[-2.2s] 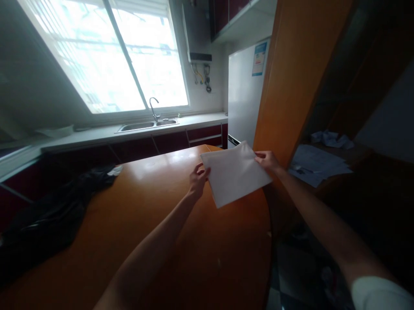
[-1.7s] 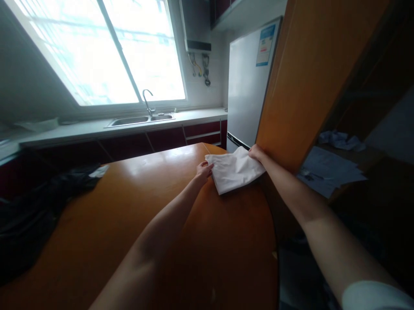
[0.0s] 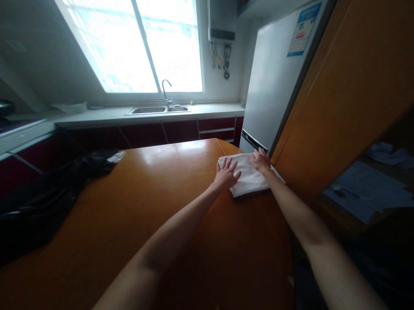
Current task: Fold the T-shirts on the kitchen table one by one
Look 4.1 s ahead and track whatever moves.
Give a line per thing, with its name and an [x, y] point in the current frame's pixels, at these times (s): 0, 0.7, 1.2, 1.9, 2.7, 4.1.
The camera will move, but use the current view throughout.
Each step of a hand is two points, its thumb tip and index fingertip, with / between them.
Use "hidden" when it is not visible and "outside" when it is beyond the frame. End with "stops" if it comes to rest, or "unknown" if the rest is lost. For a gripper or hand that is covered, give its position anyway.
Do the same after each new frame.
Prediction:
black Nike T-shirt: [49, 196] [49, 196] [49, 196] [49, 196] [49, 196] [73, 210]
left hand: [241, 174]/[239, 164] [187, 220]/[187, 204] [136, 253]/[138, 232] [138, 256]/[140, 234] [125, 253]/[135, 245] [109, 251]/[112, 225]
right hand: [253, 156]/[255, 152] [206, 200]/[203, 193] [157, 249]/[158, 233] [156, 252]/[157, 235] [159, 251]/[162, 233] [159, 251]/[161, 233]

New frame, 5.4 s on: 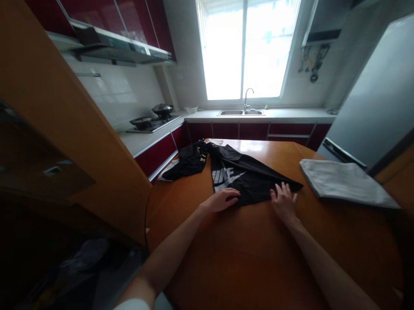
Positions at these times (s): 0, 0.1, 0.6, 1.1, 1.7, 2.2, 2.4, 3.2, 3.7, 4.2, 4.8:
black Nike T-shirt: [243, 177] [251, 180] [256, 181] [248, 183] [245, 181] [248, 190] [251, 190] [247, 183] [250, 187] [255, 188] [256, 189]
left hand: [235, 197]/[239, 194] [232, 193]/[237, 190] [230, 192]/[232, 191] [233, 191]/[238, 190] [226, 193]/[220, 191] [228, 204]/[230, 189] [234, 208]/[235, 193] [220, 183]/[221, 176] [226, 195]/[230, 182] [223, 185]/[222, 182] [226, 187]/[229, 184]
right hand: [272, 190]/[274, 186] [268, 192]/[268, 187] [255, 198]/[253, 201] [270, 195]/[270, 191] [268, 195]/[267, 188] [260, 200]/[262, 199] [265, 198]/[267, 190] [274, 190]/[272, 194] [274, 203]/[268, 201] [305, 191]/[307, 189] [316, 183]/[319, 182]

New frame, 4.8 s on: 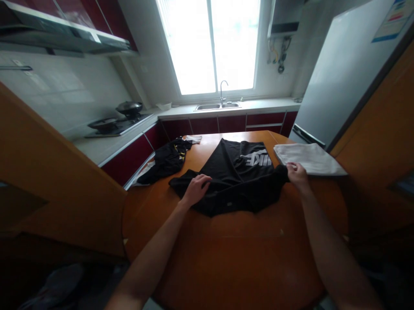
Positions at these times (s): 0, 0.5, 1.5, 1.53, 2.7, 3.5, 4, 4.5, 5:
black Nike T-shirt: [234, 179] [237, 178] [238, 196] [239, 197] [232, 197] [230, 187] [232, 186] [233, 188] [232, 189]
left hand: [206, 182]/[210, 179] [216, 189]/[219, 183] [212, 212]/[209, 196] [212, 214]/[208, 198] [212, 155]/[208, 151] [217, 174]/[218, 164] [225, 223]/[231, 206] [229, 249]/[242, 231] [230, 201]/[231, 190]
right hand: [286, 165]/[288, 164] [299, 173]/[302, 165] [264, 244]/[263, 222] [264, 246]/[263, 224] [255, 152]/[257, 147] [252, 158]/[251, 152] [255, 219]/[250, 203] [251, 226]/[246, 207] [242, 190]/[241, 180]

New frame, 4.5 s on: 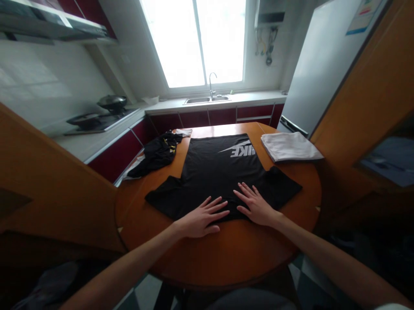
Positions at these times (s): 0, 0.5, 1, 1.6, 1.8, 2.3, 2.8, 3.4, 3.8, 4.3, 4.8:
left hand: [218, 227]/[230, 211] [219, 187]/[221, 177] [202, 180]/[196, 172] [201, 179]/[198, 172] [203, 180]/[201, 173] [202, 180]/[201, 173] [149, 193]/[145, 191] [154, 196]/[153, 190] [190, 181]/[193, 171] [199, 186]/[203, 179] [183, 180]/[184, 179]
right hand: [239, 206]/[234, 191] [231, 177]/[229, 167] [229, 182]/[230, 174] [231, 180]/[232, 171] [232, 179]/[233, 170] [233, 179]/[234, 170] [234, 181]/[234, 173] [233, 183]/[234, 175] [233, 183]/[233, 175] [226, 187]/[222, 183] [209, 215]/[202, 204]

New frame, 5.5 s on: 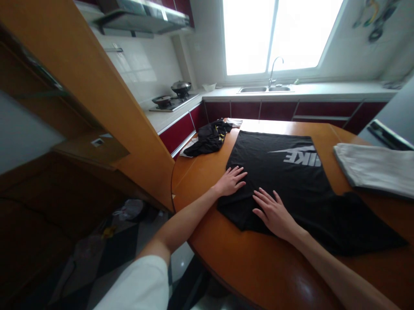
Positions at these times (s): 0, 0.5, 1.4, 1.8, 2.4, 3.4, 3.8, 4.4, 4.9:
black Nike T-shirt: [272, 180] [272, 180] [272, 180] [272, 180] [265, 175] [268, 176] [271, 175] [276, 175] [275, 175]
left hand: [245, 183]/[248, 174] [246, 183]/[248, 174] [242, 179]/[243, 168] [249, 187]/[250, 175] [249, 180]/[250, 171] [249, 179]/[253, 171] [270, 195]/[275, 193] [291, 198]/[292, 204] [325, 202]/[332, 193]
right hand: [254, 209]/[250, 197] [218, 230]/[213, 214] [222, 221]/[221, 222] [244, 204]/[240, 205] [383, 225]/[391, 225] [347, 196]/[339, 190] [341, 244]/[344, 240] [345, 249]/[335, 240] [359, 254]/[341, 231]

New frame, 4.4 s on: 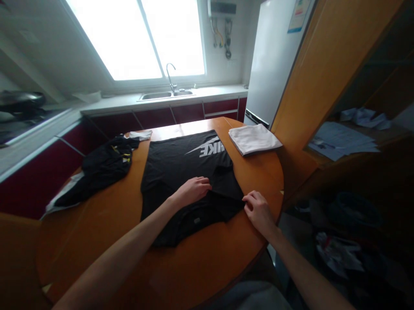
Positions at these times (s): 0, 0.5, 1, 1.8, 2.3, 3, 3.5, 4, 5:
left hand: [207, 191]/[211, 194] [231, 178]/[233, 170] [232, 177]/[232, 165] [167, 189]/[168, 182] [170, 192]/[166, 182] [177, 195]/[168, 183] [175, 193]/[169, 180] [156, 187]/[153, 178] [152, 188]/[156, 181]
right hand: [247, 204]/[241, 203] [251, 202]/[241, 194] [244, 197]/[238, 188] [221, 179]/[226, 169] [214, 175]/[219, 164] [211, 179]/[218, 167] [218, 170]/[219, 162] [216, 174]/[216, 164] [231, 160]/[228, 155]

